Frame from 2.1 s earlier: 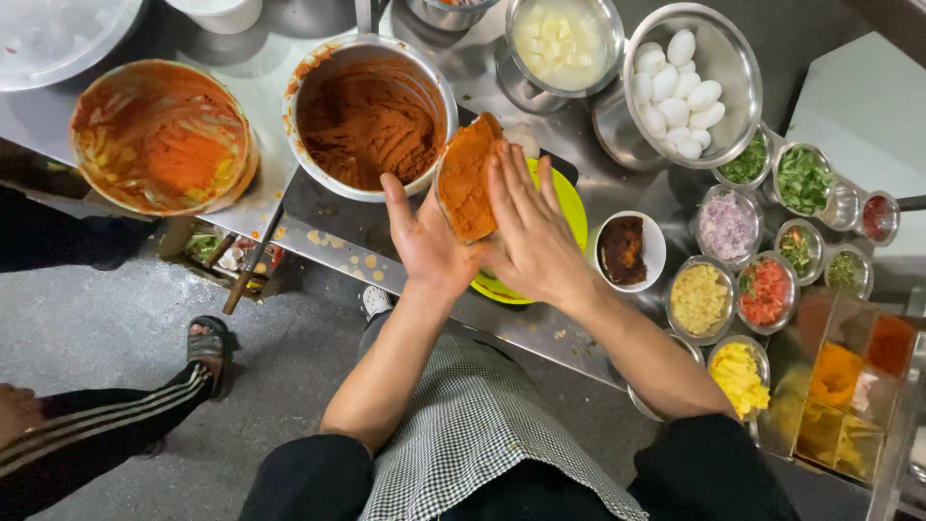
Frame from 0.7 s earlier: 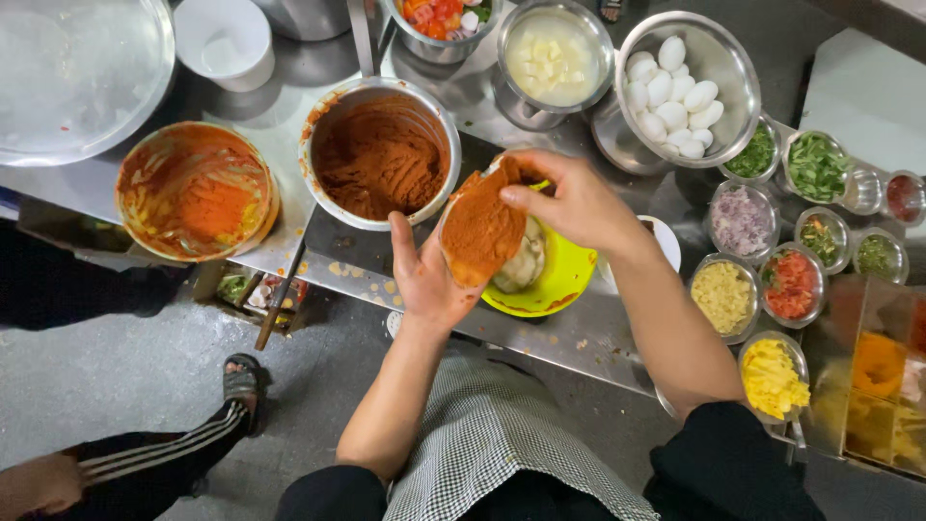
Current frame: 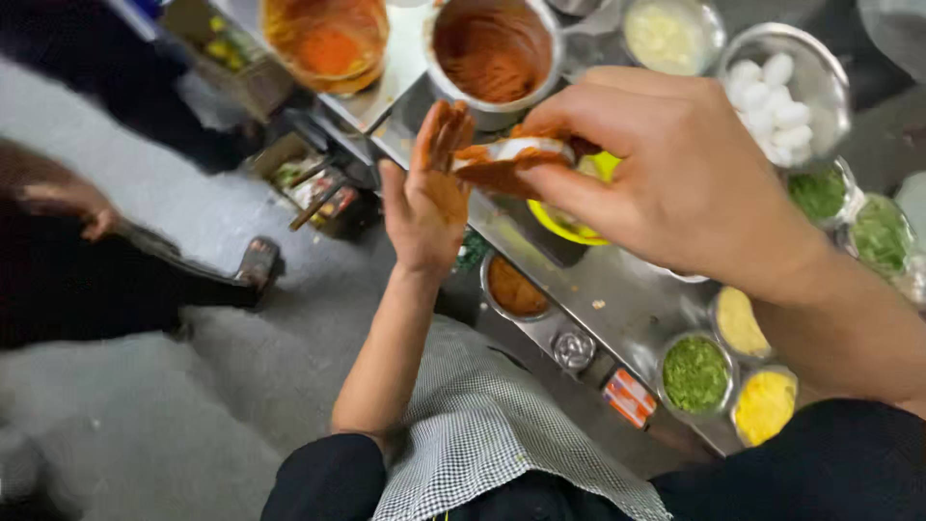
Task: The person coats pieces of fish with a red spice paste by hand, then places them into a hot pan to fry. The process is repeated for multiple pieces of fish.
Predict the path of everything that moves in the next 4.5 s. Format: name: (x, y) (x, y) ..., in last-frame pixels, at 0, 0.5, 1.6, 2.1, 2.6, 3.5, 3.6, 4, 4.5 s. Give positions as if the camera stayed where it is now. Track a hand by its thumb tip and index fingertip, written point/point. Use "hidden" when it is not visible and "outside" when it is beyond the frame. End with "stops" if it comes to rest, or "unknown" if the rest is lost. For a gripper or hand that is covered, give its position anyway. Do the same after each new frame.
fish steak coated in red paste: (509, 162) (496, 222) outside outside outside hidden hidden hidden hidden
left hand: (390, 177)/(443, 129) (367, 472)/(354, 481) outside outside outside (398, 480)/(392, 454) (404, 456)/(399, 429) (410, 222)/(410, 193) (442, 159)/(427, 106)
right hand: (540, 185)/(544, 145) (510, 212)/(504, 198) outside outside unknown

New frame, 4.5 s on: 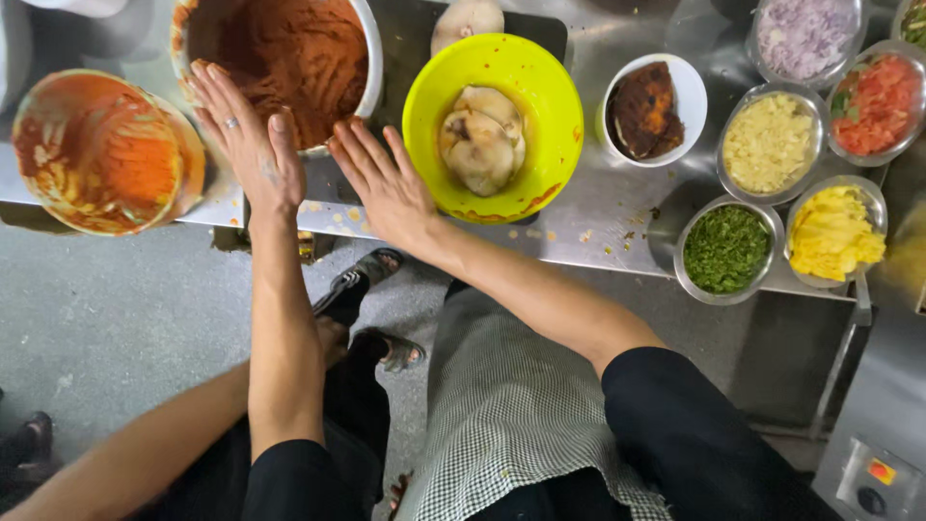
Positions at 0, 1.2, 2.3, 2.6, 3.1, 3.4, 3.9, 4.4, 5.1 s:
large oval fish steak: (469, 22) (468, 40) (465, 38) (465, 45) (466, 47) (466, 48) (468, 51) (469, 51) (455, 26)
yellow-green plastic bowl: (492, 129) (512, 172) (509, 164) (508, 163) (507, 162) (507, 159) (509, 155) (498, 163) (498, 163)
left hand: (277, 116)/(213, 69) (470, 35)/outside (462, 45)/(470, 26) (459, 52)/(467, 28) (460, 57)/(471, 33) (461, 58)/(474, 32) (463, 56)/(473, 41) (464, 57)/(475, 39) (451, 32)/(449, 14)
right hand: (367, 194)/(331, 135) (572, 211)/(593, 184) (573, 194)/(584, 177) (572, 196)/(583, 179) (572, 197)/(583, 181) (572, 197)/(582, 180) (572, 197)/(581, 180) (565, 81)/(573, 59) (468, 37)/(465, 22)

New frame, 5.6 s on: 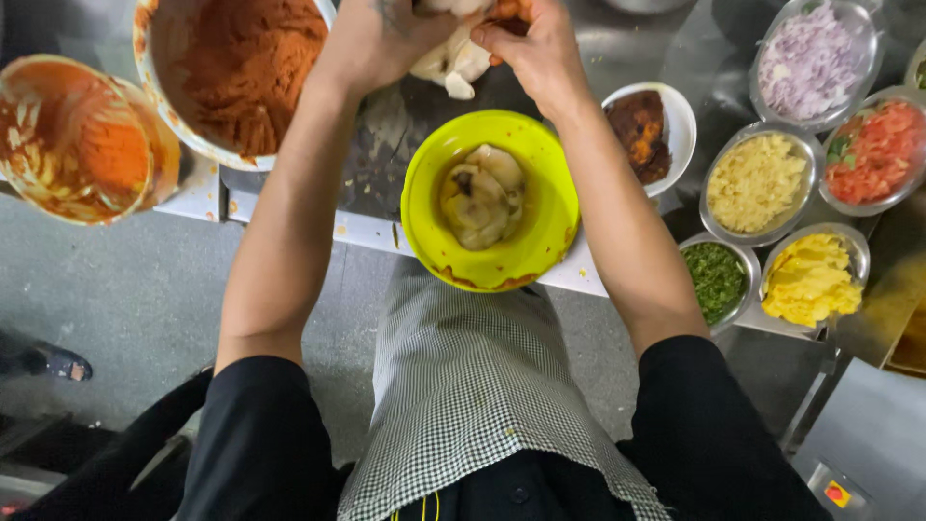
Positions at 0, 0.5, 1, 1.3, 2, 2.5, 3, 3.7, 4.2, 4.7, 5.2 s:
large oval fish steak: (451, 14) (496, 117) (502, 221) (473, 229) (485, 219) (472, 201) (487, 205) (449, 199) (475, 206) (234, 290) (203, 248)
small pale raw fish steak: (453, 55) (472, 58) stops
left hand: (450, 21)/outside (491, 148)/(501, 127) (501, 191)/(478, 143) (465, 218)/(469, 168) (484, 212)/(491, 173) (473, 192)/(482, 157) (483, 200)/(487, 163) (451, 182)/(469, 173) (424, 177)/(478, 159) (167, 286)/(229, 233) (128, 245)/(191, 188)
right hand: (477, 38)/(479, 22) (560, 104)/(494, 106) (525, 206)/(505, 160) (476, 250)/(496, 185) (490, 234)/(508, 181) (485, 191)/(487, 156) (492, 203)/(499, 163) (476, 179)/(457, 165) (550, 184)/(553, 139) (309, 79)/(316, 42) (317, 108)/(316, 105)

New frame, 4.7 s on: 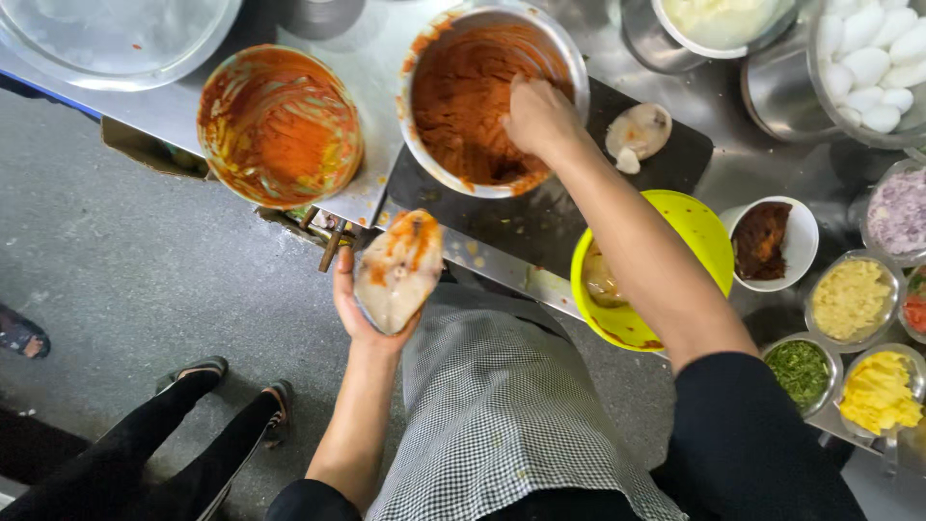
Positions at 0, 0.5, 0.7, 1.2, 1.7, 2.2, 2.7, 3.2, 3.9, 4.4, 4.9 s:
large oval fish steak: (396, 271) (382, 225) (431, 181) (479, 123) (494, 126) (511, 138) (512, 168) (520, 210) (518, 203) (534, 158) (584, 166)
left hand: (345, 249)/(408, 219) (325, 203)/(389, 172) (368, 159)/(431, 124) (419, 108)/(467, 74) (439, 97)/(490, 65) (451, 106)/(511, 79) (443, 125)/(509, 97) (449, 143)/(532, 116) (438, 147)/(545, 130) (455, 121)/(546, 85) (526, 125)/(586, 103)
right hand: (502, 118)/(517, 93) (499, 141)/(495, 139) (511, 142)/(499, 116) (511, 195)/(488, 158) (534, 177)/(504, 136) (570, 203)/(540, 137) (568, 254)/(530, 179) (576, 239)/(532, 153) (610, 265)/(583, 189) (602, 284)/(580, 205) (619, 211)/(605, 142)

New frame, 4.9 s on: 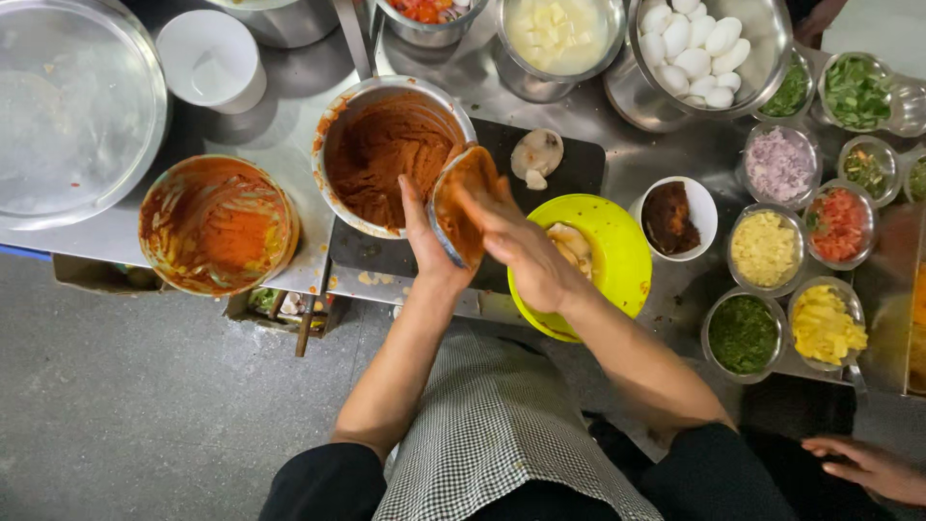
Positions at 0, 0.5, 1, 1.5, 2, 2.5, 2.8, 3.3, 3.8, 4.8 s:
large oval fish steak: (463, 205) (457, 210) (353, 279) (296, 303) (351, 216) (391, 210) (405, 198) (417, 200) (410, 209) (428, 265)
left hand: (402, 183)/(451, 155) (403, 193)/(453, 174) (285, 276)/(341, 234) (225, 307)/(275, 256) (295, 226)/(338, 182) (332, 203)/(377, 168) (344, 195)/(387, 165) (356, 181)/(403, 153) (349, 184)/(402, 153) (362, 218)/(441, 203)
right hand: (478, 237)/(460, 184) (458, 227)/(448, 188) (395, 253)/(392, 218) (358, 246)/(367, 235) (334, 293)/(333, 238) (380, 257)/(369, 214) (392, 258)/(374, 221) (432, 297)/(407, 252) (461, 276)/(428, 239) (519, 245)/(482, 217)

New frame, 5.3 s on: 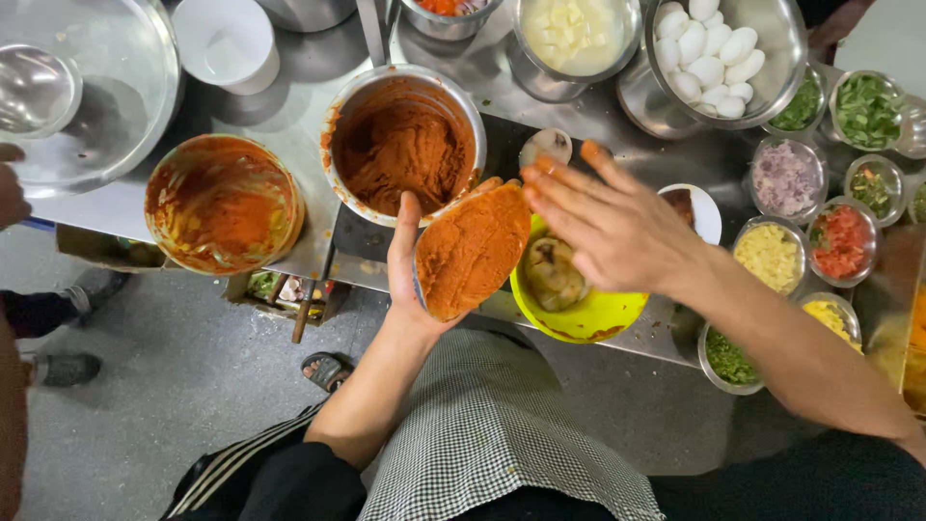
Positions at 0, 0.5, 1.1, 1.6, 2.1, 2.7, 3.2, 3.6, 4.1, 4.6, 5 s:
large oval fish steak: (470, 250) (470, 250) (477, 246) (470, 236) (472, 240) (484, 258) (479, 211) (468, 186) (483, 174) (802, 8) (572, 200)
left hand: (405, 197)/(489, 188) (413, 198)/(488, 184) (420, 194)/(495, 181) (400, 185)/(486, 167) (400, 186)/(490, 168) (424, 189)/(508, 177) (399, 168)/(492, 140) (384, 163)/(462, 117) (417, 154)/(475, 96) outside (489, 143)/(548, 146)
right hand: (560, 239)/(517, 194) (487, 306)/(463, 211) (496, 275)/(488, 191) (513, 283)/(516, 193) (523, 280)/(530, 188) (505, 309)/(492, 209) (540, 299)/(526, 216) (519, 296)/(499, 224) (578, 212)/(570, 174) (824, 172)/(804, 69) (620, 208)/(586, 188)

